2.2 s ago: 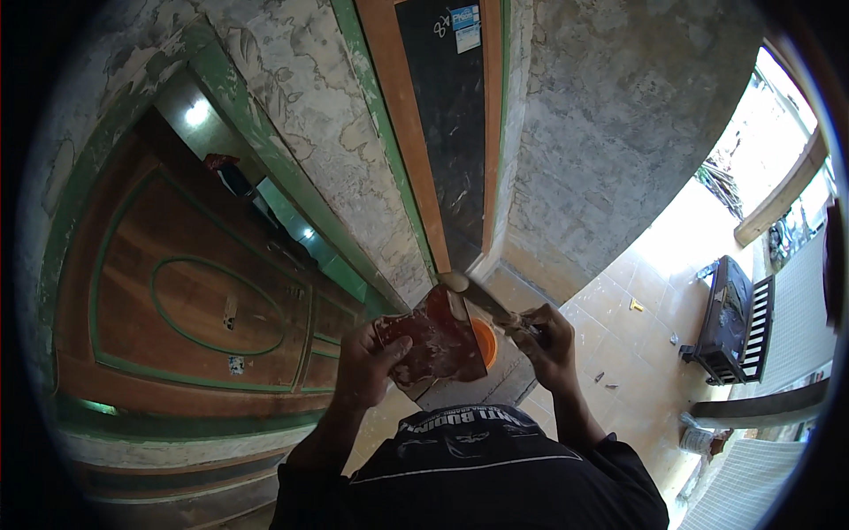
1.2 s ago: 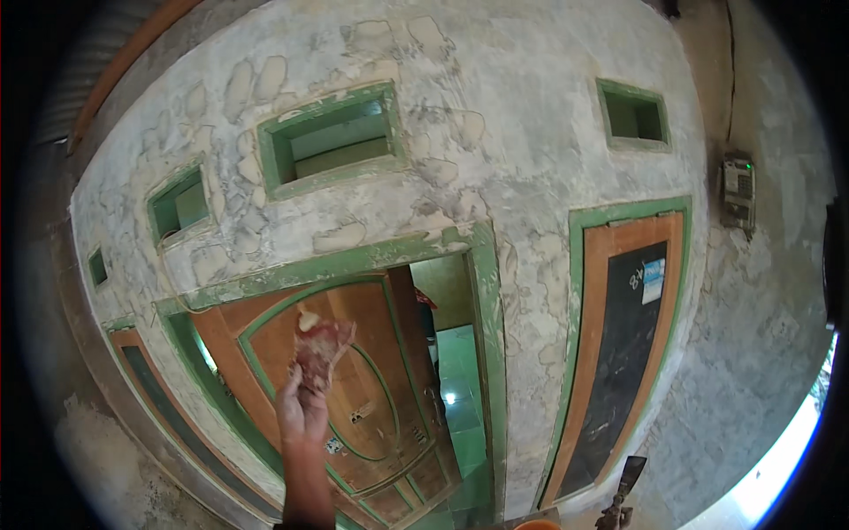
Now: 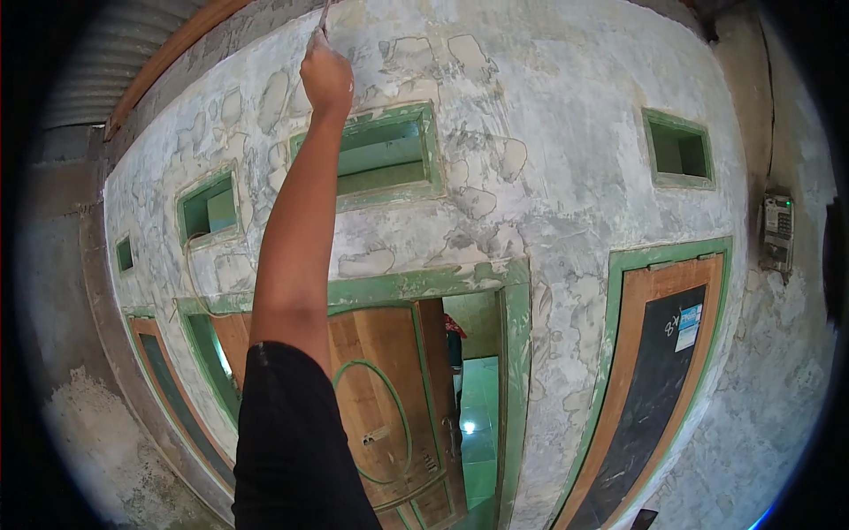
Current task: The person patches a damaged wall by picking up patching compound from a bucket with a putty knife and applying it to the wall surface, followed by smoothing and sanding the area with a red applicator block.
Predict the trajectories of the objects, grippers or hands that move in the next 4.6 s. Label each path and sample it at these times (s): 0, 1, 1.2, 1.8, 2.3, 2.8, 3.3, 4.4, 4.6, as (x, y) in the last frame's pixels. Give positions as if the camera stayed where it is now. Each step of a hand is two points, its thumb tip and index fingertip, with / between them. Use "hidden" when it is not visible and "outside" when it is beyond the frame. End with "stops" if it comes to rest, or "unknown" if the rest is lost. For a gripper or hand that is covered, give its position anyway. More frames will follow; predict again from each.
red plastic scraper: (324, 19) (327, 28) (344, 27) (356, 106) (490, 328) (492, 457) (425, 506) outside outside
metal putty knife: (643, 521) (635, 501) (635, 503) (641, 506) (548, 413) (552, 418) outside outside outside
left hand: (329, 45)/(323, 30) (336, 56)/(337, 56) (357, 42)/(356, 42) (345, 146)/(352, 123) (426, 343)/(443, 323) (456, 447)/(465, 444) (392, 495)/(398, 490) (372, 528)/(380, 527) (366, 528)/(374, 526)
right hand: outside outside outside outside (588, 448)/(580, 459) (580, 455)/(572, 471) outside outside outside

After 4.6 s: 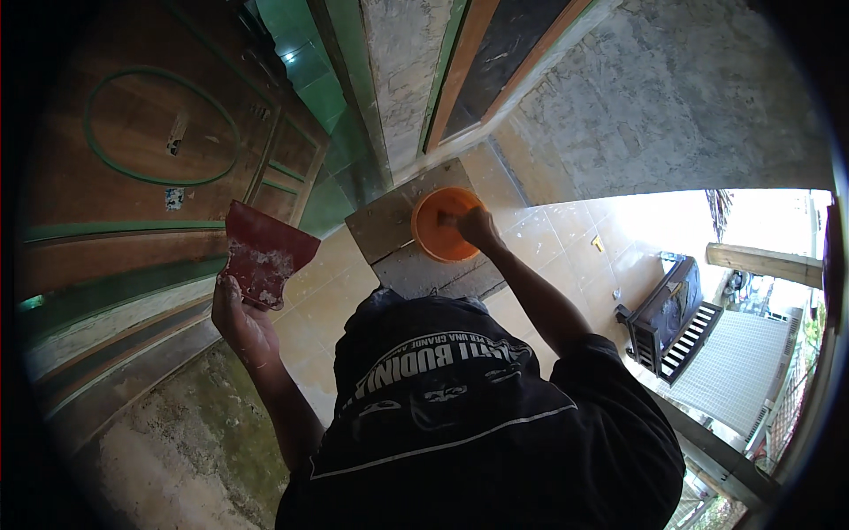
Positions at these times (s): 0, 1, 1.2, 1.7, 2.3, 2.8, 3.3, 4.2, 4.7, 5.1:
red plastic scraper: (265, 253) (255, 259) (255, 262) (258, 263) (289, 254) (304, 247) (348, 240) (430, 244) (430, 240) (418, 227)
metal putty knife: (450, 220) (444, 220) (448, 224) (469, 223) (477, 246) (475, 245) (459, 252) (464, 260) (491, 256) (488, 252)
left hand: (226, 279)/(233, 263) (220, 288)/(224, 274) (219, 292)/(222, 276) (219, 293)/(226, 274) (250, 274)/(254, 265) (262, 263)/(264, 251) (315, 237)/(328, 231) (419, 222)/(424, 219) (413, 215)/(422, 213) (396, 205)/(406, 201)
right hand: (457, 222)/(460, 225) (451, 225)/(451, 223) (453, 231)/(448, 224) (478, 224)/(482, 225) (491, 268)/(492, 255) (488, 279)/(494, 261) (475, 281)/(485, 266) (488, 278)/(491, 265) (505, 279)/(509, 265) (505, 276)/(502, 267)

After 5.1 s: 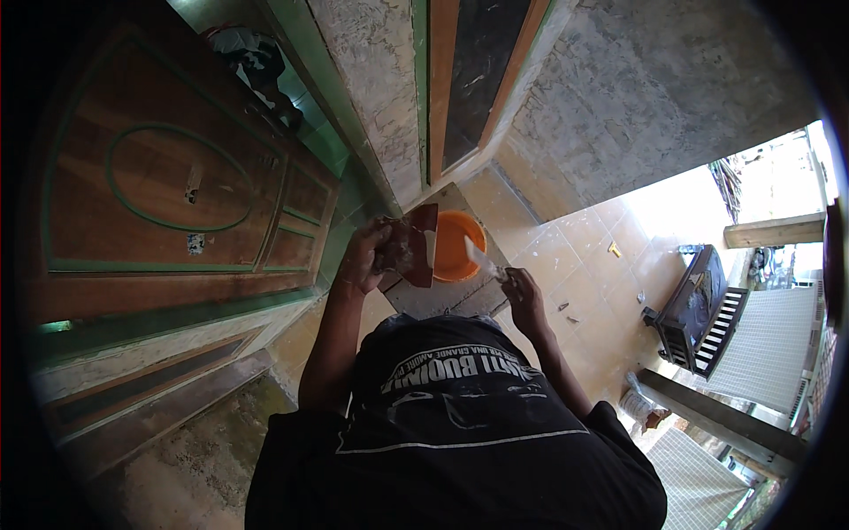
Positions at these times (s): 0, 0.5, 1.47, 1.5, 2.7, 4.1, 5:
red plastic scraper: (413, 246) (420, 261) (425, 252) (430, 247) (423, 241) (389, 238) (419, 285)
metal putty knife: (486, 264) (471, 269) (506, 246) (510, 242) (492, 267) (487, 273) (501, 247)
left hand: (390, 229)/(398, 225) (402, 235)/(410, 230) (404, 258)/(408, 243) (403, 256)/(407, 240) (404, 268)/(403, 245) (364, 252)/(369, 232) (388, 280)/(395, 262)
right hand: (504, 284)/(502, 276) (501, 280)/(489, 301) (538, 272)/(515, 293) (536, 274)/(517, 288) (525, 298)/(508, 314) (524, 304)/(510, 322) (515, 285)/(513, 266)

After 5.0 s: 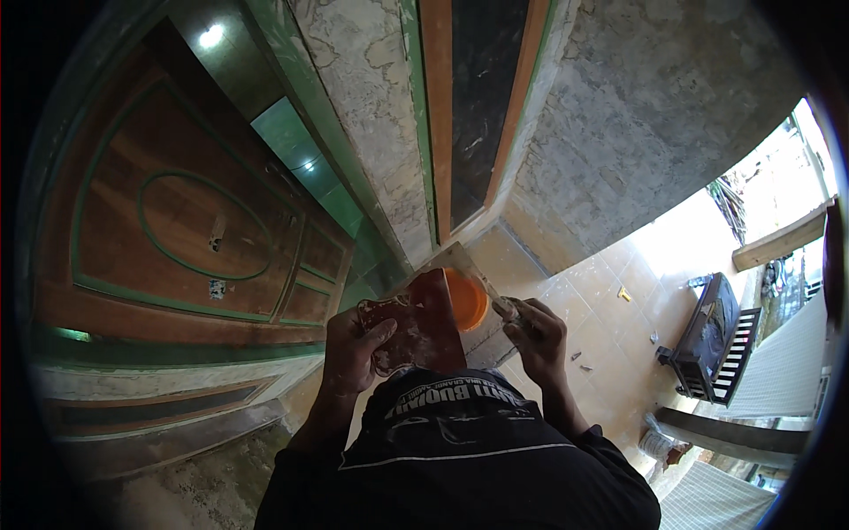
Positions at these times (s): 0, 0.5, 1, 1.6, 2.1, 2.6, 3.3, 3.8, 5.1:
red plastic scraper: (419, 329) (397, 290) (410, 265) (418, 252) (408, 285) (356, 242) hidden hidden hidden
metal putty knife: (491, 294) (503, 294) (465, 297) (472, 291) (463, 277) (493, 277) (474, 249) (471, 248) (481, 241)
left hand: (392, 324)/(398, 309) (368, 284)/(380, 270) (385, 287)/(390, 270) (389, 280)/(402, 263) (388, 266)/(400, 256) (315, 232)/(332, 229) unknown
right hand: (504, 326)/(503, 310) (520, 322)/(521, 308) (495, 318)/(484, 339) (498, 308)/(488, 328) (490, 308)/(498, 284) (505, 303)/(510, 286) (491, 281)/(493, 262) (487, 279)/(487, 261) (494, 270)/(494, 255)

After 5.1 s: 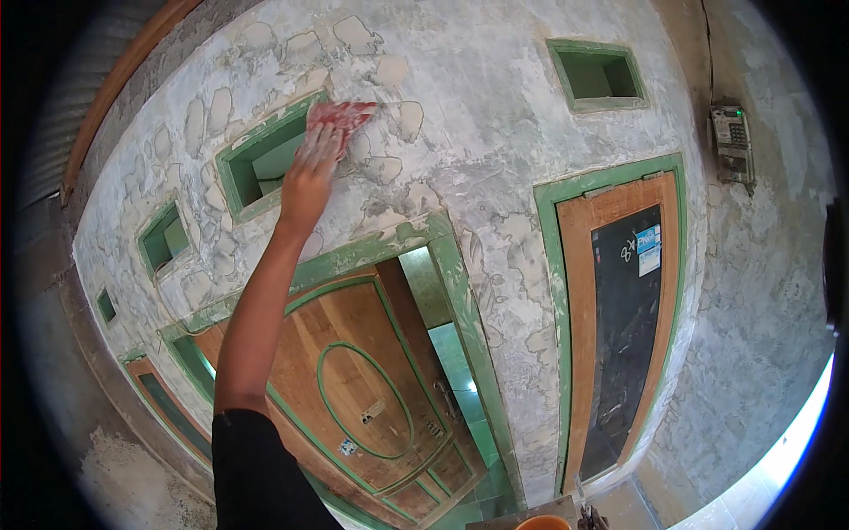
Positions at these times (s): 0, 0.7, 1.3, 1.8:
red plastic scraper: (337, 125) (346, 114) (370, 110) (405, 313)
metal putty knife: (581, 497) (583, 500) (587, 499) (541, 465)
left hand: (336, 157)/(339, 128) (354, 147)/(358, 123) (391, 138)/(398, 113) (341, 299)/(364, 300)
right hand: (582, 522)/(588, 510) (586, 521)/(590, 509) (589, 519)/(596, 505) (563, 496)/(572, 472)

